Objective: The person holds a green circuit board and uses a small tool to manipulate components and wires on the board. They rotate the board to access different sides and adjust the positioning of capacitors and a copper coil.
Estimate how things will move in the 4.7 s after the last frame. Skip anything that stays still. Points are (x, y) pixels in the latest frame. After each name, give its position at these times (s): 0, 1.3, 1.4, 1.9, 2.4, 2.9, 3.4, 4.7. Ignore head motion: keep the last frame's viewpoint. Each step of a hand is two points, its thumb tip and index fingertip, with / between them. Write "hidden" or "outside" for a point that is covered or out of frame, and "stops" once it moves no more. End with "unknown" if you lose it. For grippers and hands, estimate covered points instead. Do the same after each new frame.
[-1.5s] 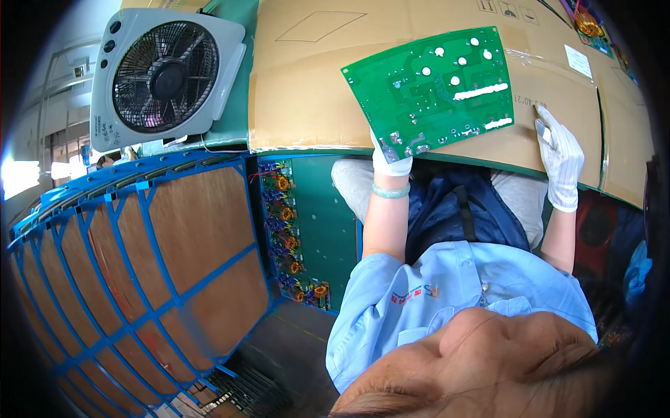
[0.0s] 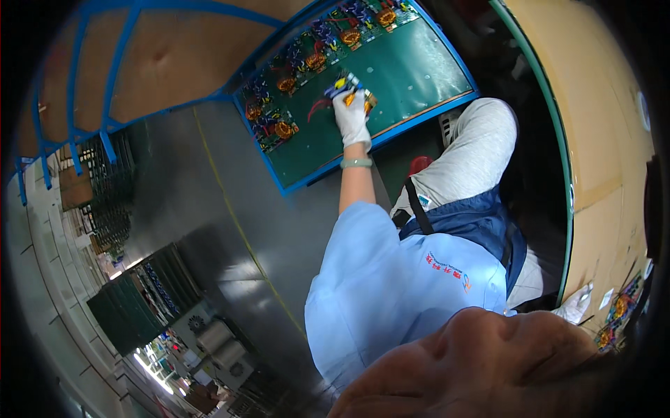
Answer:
green circuit board with copper coil and capacitors: (347, 96) (293, 172) (292, 169) (293, 170) (289, 172) hidden hidden hidden
green circuit board with copper coil and capacitors: hidden hidden hidden hidden hidden (629, 297) (632, 291) (594, 237)
left hand: (361, 90)/(352, 93) (314, 166)/(305, 168) (312, 162)/(300, 162) (313, 166)/(297, 167) (323, 149)/(306, 150) (571, 129)/(577, 103) (593, 172)/(606, 150) (578, 225)/(602, 223)
right hand: (588, 286)/(595, 285) (395, 172)/(396, 165) (463, 185)/(465, 177) (603, 289)/(608, 285) (593, 293)/(604, 288) (608, 301)/(614, 302) (625, 287)/(625, 287) (610, 243)/(613, 235)

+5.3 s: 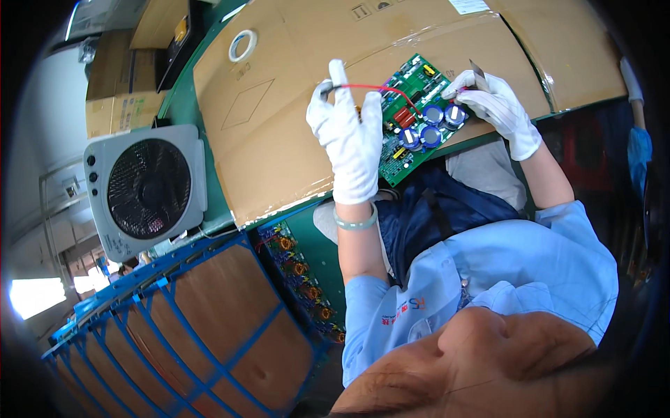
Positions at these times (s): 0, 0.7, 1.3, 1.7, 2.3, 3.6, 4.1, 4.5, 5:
green circuit board with copper coil and capacitors: (411, 118) (405, 118) (406, 119) (410, 121) (404, 124) (429, 151) stops
small flat metal blade tool: (478, 75) (495, 83) (496, 82) (530, 77) (529, 67) (380, 109) (375, 102) (377, 109) (403, 102)
left hand: (369, 98)/(343, 71) (395, 166)/(396, 147) (390, 163)/(394, 149) (356, 157)/(349, 141) (310, 165)/(293, 156) (398, 145)/(372, 115) (396, 146)/(370, 119) (392, 148)/(365, 119) (392, 147)/(371, 119)
right hand: (460, 95)/(451, 93) (480, 98)/(466, 103) (477, 95)/(464, 97) (495, 73)/(486, 53) (498, 67)/(485, 56) (397, 129)/(401, 101) (390, 118)/(399, 100) (387, 118)/(398, 106) (411, 111)/(429, 92)

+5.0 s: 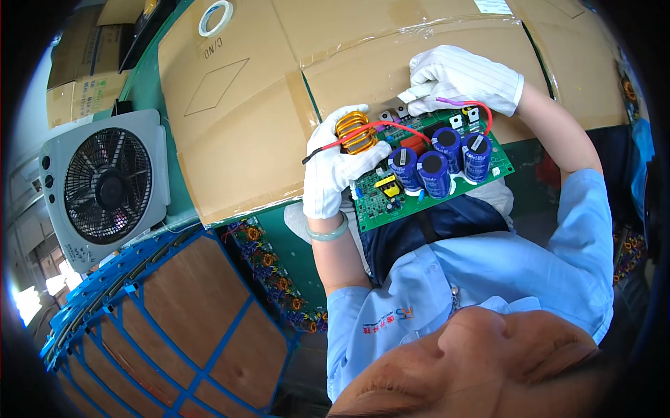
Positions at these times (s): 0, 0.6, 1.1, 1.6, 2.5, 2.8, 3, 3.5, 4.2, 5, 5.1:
green circuit board with copper coil and capacitors: (424, 160) (421, 158) (418, 161) (414, 168) (403, 150) (397, 149) (397, 149) (389, 144) (381, 149) stops
small flat metal blade tool: (404, 98) (421, 78) (415, 74) (413, 107) (432, 69) (430, 68) (435, 71) (475, 63) (479, 69) (452, 86) (449, 86)
left hand: (387, 148)/(362, 112) (384, 150)/(360, 112) (383, 155)/(357, 113) (376, 155)/(349, 114) (360, 142)/(345, 110) (358, 136)/(341, 110) (358, 138)/(343, 110) (361, 134)/(346, 109) (352, 136)/(336, 111) (346, 137)/(334, 118) (346, 138)/(334, 117)
right hand: (413, 111)/(434, 91) (436, 101)/(455, 74) (427, 96)/(450, 76) (434, 136)/(449, 104) (443, 107)/(453, 99) (440, 101)/(450, 97) (440, 110)/(436, 96) (475, 89)/(464, 74) (475, 86)/(467, 68) (464, 92)/(459, 78) (459, 95)/(450, 71)

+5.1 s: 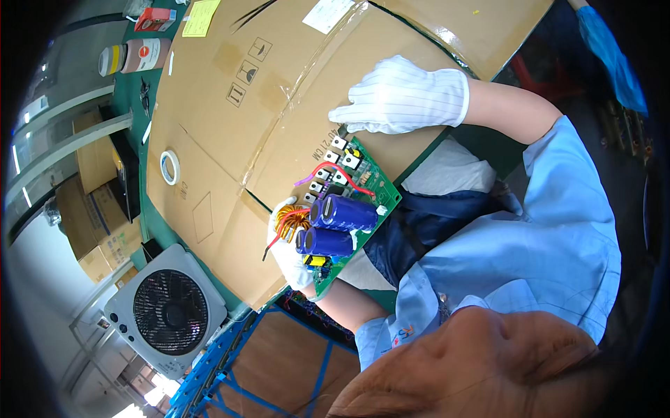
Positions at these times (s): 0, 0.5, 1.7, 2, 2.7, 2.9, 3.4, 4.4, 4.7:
right hand: (359, 128)/(336, 115) (366, 129)/(338, 119) (366, 126)/(334, 115) (367, 127)/(334, 119) (360, 132)/(345, 120) (365, 128)/(333, 118) (367, 128)/(335, 117) (358, 131)/(340, 117) (356, 132)/(354, 118)

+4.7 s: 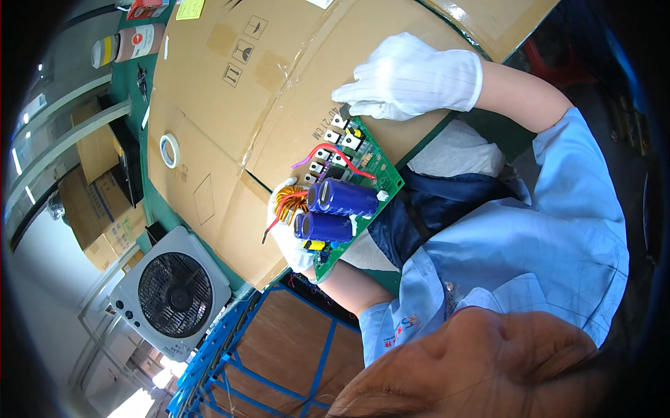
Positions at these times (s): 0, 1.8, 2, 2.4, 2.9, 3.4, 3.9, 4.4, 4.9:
green circuit board with copper coil and capacitors: hidden hidden hidden hidden (336, 193) (359, 191) (369, 185) (331, 153) (323, 164)
small flat metal blade tool: (345, 110) (348, 133) (348, 132) (352, 134) (324, 105) (362, 93) (373, 71) (382, 50) hidden
right hand: (358, 110)/(356, 95) (361, 120)/(350, 102) (368, 125)/(359, 112) (353, 121)/(350, 103) (348, 105)/(333, 88) (381, 117)/(359, 89) (380, 81)/(376, 63) (385, 57)/(373, 42) (397, 35)/(376, 25)

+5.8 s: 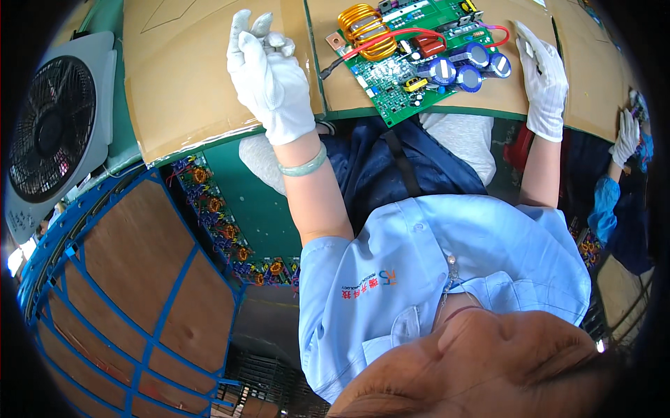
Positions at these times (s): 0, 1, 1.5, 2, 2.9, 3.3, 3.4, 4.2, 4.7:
green circuit board with copper coil and capacitors: (417, 52) (417, 52) (417, 52) (417, 52) (405, 47) (411, 41) (420, 22) outside outside
small flat metal blade tool: hidden (527, 51) (529, 52) (529, 51) (517, 44) (515, 42) (522, 46) (547, 112) (480, 85)
left hand: (243, 35)/(241, 16) (249, 34)/(251, 13) (252, 31)/(253, 11) (267, 28)/(261, 10) (384, 97)/(368, 55) (399, 73)/(379, 27) (407, 32)/outside outside outside
right hand: (523, 46)/(520, 26) (523, 47)/(521, 30) (523, 47)/(521, 29) (524, 48)/(522, 31) (516, 44)/(512, 31) (518, 42)/(517, 26) (519, 43)/(520, 27) (513, 68)/(524, 30) (468, 55)/(450, 19)

